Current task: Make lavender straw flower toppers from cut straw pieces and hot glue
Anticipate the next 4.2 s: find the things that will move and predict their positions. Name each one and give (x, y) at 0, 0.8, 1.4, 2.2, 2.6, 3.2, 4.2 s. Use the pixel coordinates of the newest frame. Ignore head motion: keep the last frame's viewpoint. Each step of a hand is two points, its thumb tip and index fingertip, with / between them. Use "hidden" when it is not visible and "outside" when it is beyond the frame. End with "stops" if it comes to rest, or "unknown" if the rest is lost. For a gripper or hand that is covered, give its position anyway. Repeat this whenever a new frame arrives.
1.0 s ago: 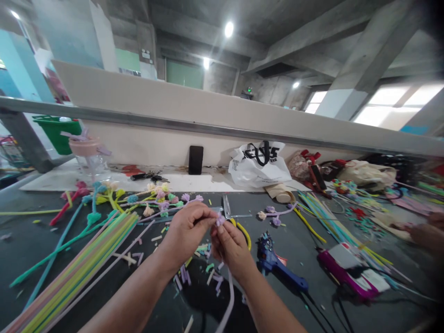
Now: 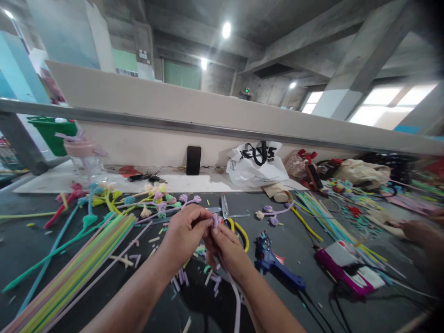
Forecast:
lavender pipe-cleaner flower with stem: (215, 221) (216, 222) (219, 225) (206, 223) (212, 224) (212, 221) (216, 220)
left hand: (207, 220)/(213, 222) (210, 223)/(214, 228) (209, 231)/(221, 214) (205, 221)/(208, 221) (211, 222)/(213, 224) (205, 226)/(210, 219) (207, 222)/(211, 226)
right hand: (211, 229)/(205, 235) (213, 228)/(213, 244) (219, 232)/(221, 248) (205, 234)/(198, 232) (210, 233)/(205, 240) (210, 230)/(205, 232) (214, 230)/(209, 235)

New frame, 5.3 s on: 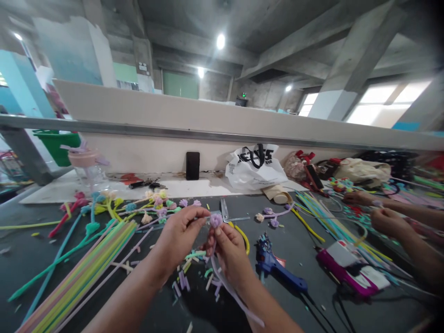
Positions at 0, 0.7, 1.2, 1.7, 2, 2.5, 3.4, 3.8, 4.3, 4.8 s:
lavender pipe-cleaner flower with stem: (216, 221) (214, 222) (210, 225) (211, 226) (211, 225) (221, 229) (223, 228) (222, 230) (221, 236) (224, 236)
left hand: (204, 218)/(212, 219) (207, 223)/(211, 231) (203, 222)/(206, 229) (203, 224)/(206, 232) (205, 226)/(207, 236) (212, 226)/(218, 229) (217, 231)/(218, 238) (214, 240)/(220, 255) (213, 235)/(215, 243) (217, 237)/(219, 247)
right hand: (215, 228)/(211, 236) (214, 229)/(210, 239) (206, 234)/(203, 240) (206, 235)/(203, 241) (208, 233)/(206, 241) (225, 235)/(221, 247) (225, 238)/(218, 244) (225, 241)/(218, 248) (222, 242)/(218, 253) (224, 242)/(221, 256)

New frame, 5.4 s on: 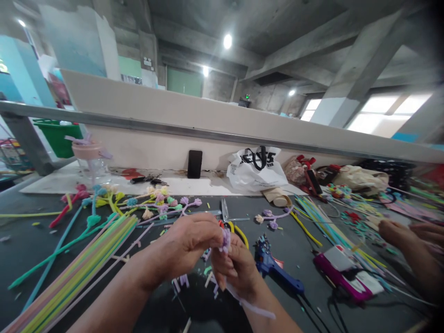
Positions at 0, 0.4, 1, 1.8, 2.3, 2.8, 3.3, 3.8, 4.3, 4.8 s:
lavender pipe-cleaner flower with stem: (225, 240) (225, 249) (234, 246) (231, 249) (226, 239) (221, 228) (230, 230) (221, 234) (220, 229) (217, 233)
left hand: (219, 240)/(226, 254) (206, 230)/(212, 239) (221, 243)/(221, 254) (223, 246)/(225, 258) (211, 226)/(218, 230) (210, 226)/(214, 234) (219, 233)/(224, 239) (217, 230)/(215, 238) (213, 228)/(210, 239) (212, 233)/(213, 241)
right hand: (226, 247)/(223, 256) (232, 257)/(227, 267) (238, 254)/(234, 266) (232, 256)/(229, 268) (230, 244)/(226, 255) (223, 234)/(215, 242) (229, 234)/(222, 242) (221, 236)/(219, 249) (220, 234)/(216, 244) (217, 238)/(211, 244)

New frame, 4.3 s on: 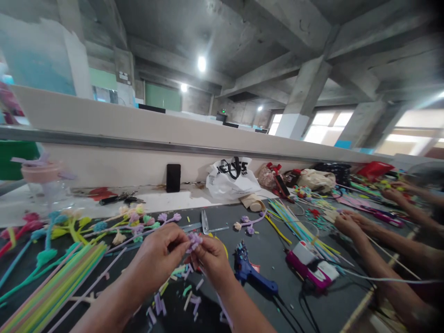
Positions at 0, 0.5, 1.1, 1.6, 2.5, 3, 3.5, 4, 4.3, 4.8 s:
lavender pipe-cleaner flower with stem: (194, 241) (191, 247) (191, 238) (189, 238) (196, 243) (189, 249) (179, 257) (189, 244) (184, 243) (189, 238)
left hand: (186, 242)/(183, 253) (185, 247)/(187, 255) (187, 248)/(186, 261) (183, 241)/(180, 252) (173, 249)/(170, 254) (184, 257)/(184, 257) (170, 257)/(178, 252) (188, 261)/(193, 245) (189, 257)/(192, 244) (190, 254)/(193, 245)
right hand: (194, 246)/(191, 258) (191, 251)/(187, 259) (190, 245)/(188, 256) (190, 245)/(186, 253) (194, 246)/(191, 255) (189, 254)/(186, 267) (183, 257)/(177, 269) (191, 250)/(184, 255) (181, 255)/(181, 262) (191, 247)/(184, 257)

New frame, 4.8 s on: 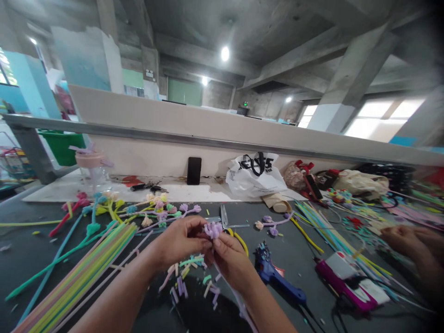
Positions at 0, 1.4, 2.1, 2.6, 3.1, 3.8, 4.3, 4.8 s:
lavender pipe-cleaner flower with stem: (213, 231) (220, 235) (219, 245) (222, 243) (218, 242) (222, 228) (211, 234) (193, 242)
left hand: (215, 248)/(217, 238) (208, 242)/(207, 236) (213, 247)/(208, 248) (216, 244)/(215, 249) (204, 239)/(206, 247) (220, 233)/(220, 247) (219, 240)/(220, 244) (183, 251)/(191, 256)
right hand: (215, 241)/(207, 249) (220, 241)/(214, 249) (220, 253)/(213, 262) (222, 249)/(215, 256) (220, 246)/(213, 251) (226, 235)/(219, 248) (212, 244)/(202, 258) (200, 259)/(205, 222)

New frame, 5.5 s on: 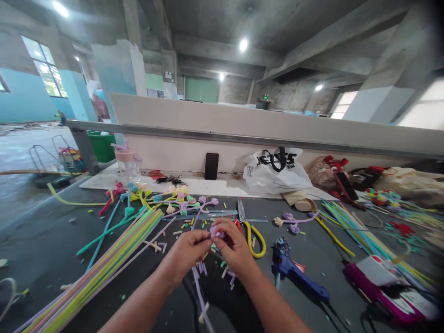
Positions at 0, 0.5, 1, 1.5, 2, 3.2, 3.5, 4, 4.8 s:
lavender pipe-cleaner flower with stem: (216, 235) (207, 238) (205, 236) (206, 235) (212, 242) (216, 247) (216, 248) (215, 246) (220, 251)
blue hot glue gun: (292, 270) (292, 270) (292, 270) (292, 270) (289, 267) (268, 278) (264, 276) (282, 269) (274, 262)
left hand: (216, 238)/(213, 249) (209, 239)/(201, 253) (208, 237)/(198, 251) (207, 239)/(199, 251) (210, 245)/(199, 257) (214, 252)/(209, 265) (213, 254)/(208, 266) (212, 250)/(212, 263) (219, 257)/(211, 270)
right hand: (214, 238)/(213, 235) (206, 247)/(206, 242) (210, 246)/(209, 240) (279, 217)/(283, 203) (310, 292)/(295, 258) (252, 292)/(257, 291) (251, 293)/(265, 301) (260, 279)/(265, 281) (230, 273)/(223, 261)

